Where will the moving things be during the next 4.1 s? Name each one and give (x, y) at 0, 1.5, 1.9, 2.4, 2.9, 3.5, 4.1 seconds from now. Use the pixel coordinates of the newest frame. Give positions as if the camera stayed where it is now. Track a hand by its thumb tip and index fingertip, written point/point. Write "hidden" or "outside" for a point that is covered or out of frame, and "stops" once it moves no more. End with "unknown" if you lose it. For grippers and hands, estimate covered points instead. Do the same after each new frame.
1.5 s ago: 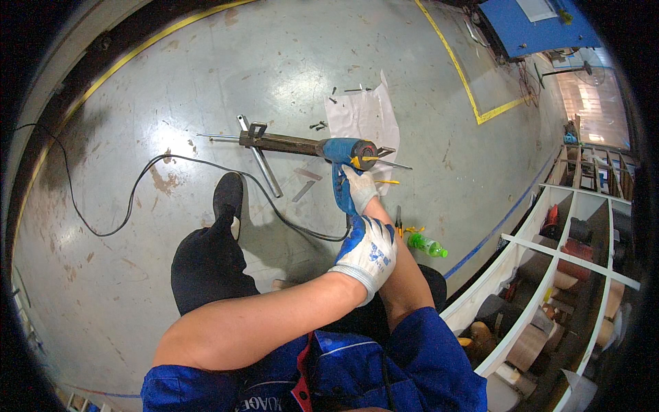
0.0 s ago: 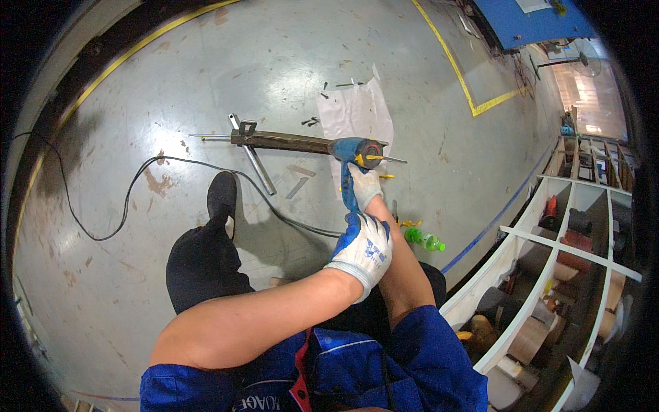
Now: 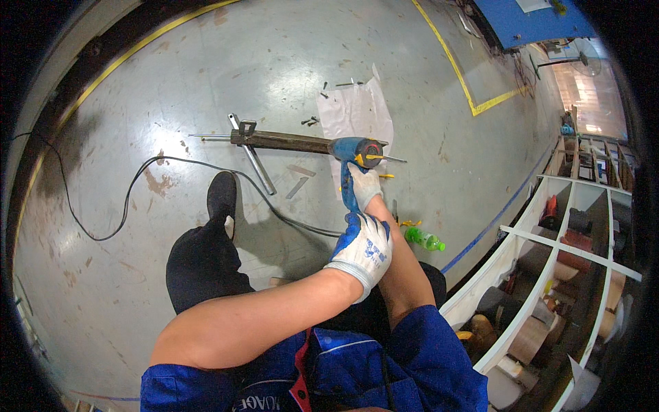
blue corded heat gun: (354, 154) (299, 143) (290, 142) (290, 142) (294, 143) (293, 143) (302, 144)
left hand: (376, 242)/(373, 230) (369, 215)/(370, 192) (376, 214)/(372, 196) (375, 217)/(375, 199) stops
right hand: (350, 164)/(349, 169) (296, 157)/(294, 159) (287, 158)/(289, 159) (287, 156)/(292, 158) (289, 156)/(292, 157) (289, 156)/(294, 159) (299, 157)/(299, 161)

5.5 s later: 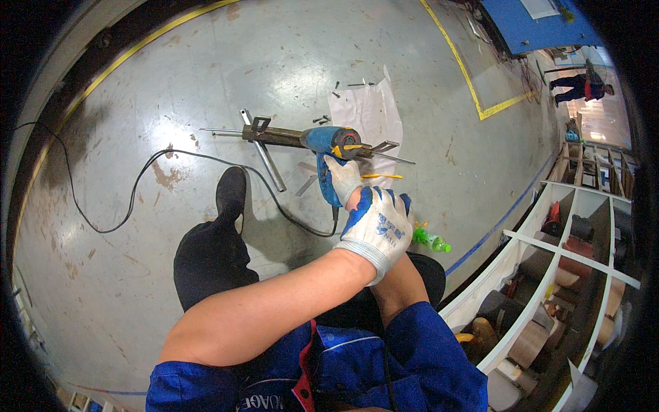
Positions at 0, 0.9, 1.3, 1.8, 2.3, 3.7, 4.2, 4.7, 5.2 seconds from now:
blue corded heat gun: (331, 144) (332, 144) (328, 144) (329, 144) (333, 145) (342, 147) (344, 148) (350, 147) (350, 148)
right hand: (325, 156)/(324, 158) (325, 156)/(325, 159) (324, 157)/(325, 158) (325, 156)/(327, 155) (328, 156)/(327, 161) (339, 159)/(339, 165) (338, 159)/(336, 165) (339, 160)/(345, 162) (336, 160)/(340, 158)

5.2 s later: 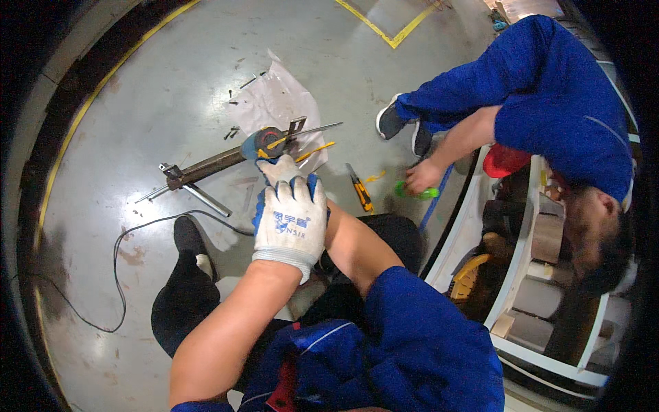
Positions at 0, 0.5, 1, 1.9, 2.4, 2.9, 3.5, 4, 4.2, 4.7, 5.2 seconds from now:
blue corded heat gun: (264, 146) (281, 140) (284, 137) (294, 136) (295, 135) (295, 135) (290, 135) (286, 137) (286, 138) (267, 145) (268, 147)
right hand: (256, 164)/(262, 160) (274, 156)/(282, 158) (280, 151)/(287, 158) (286, 151)/(292, 154) (287, 151)/(293, 154) (287, 150)/(291, 157) (286, 152)/(294, 152) (277, 151)/(283, 156) (277, 152)/(282, 158) (261, 161)/(270, 163) (260, 163)/(268, 165)

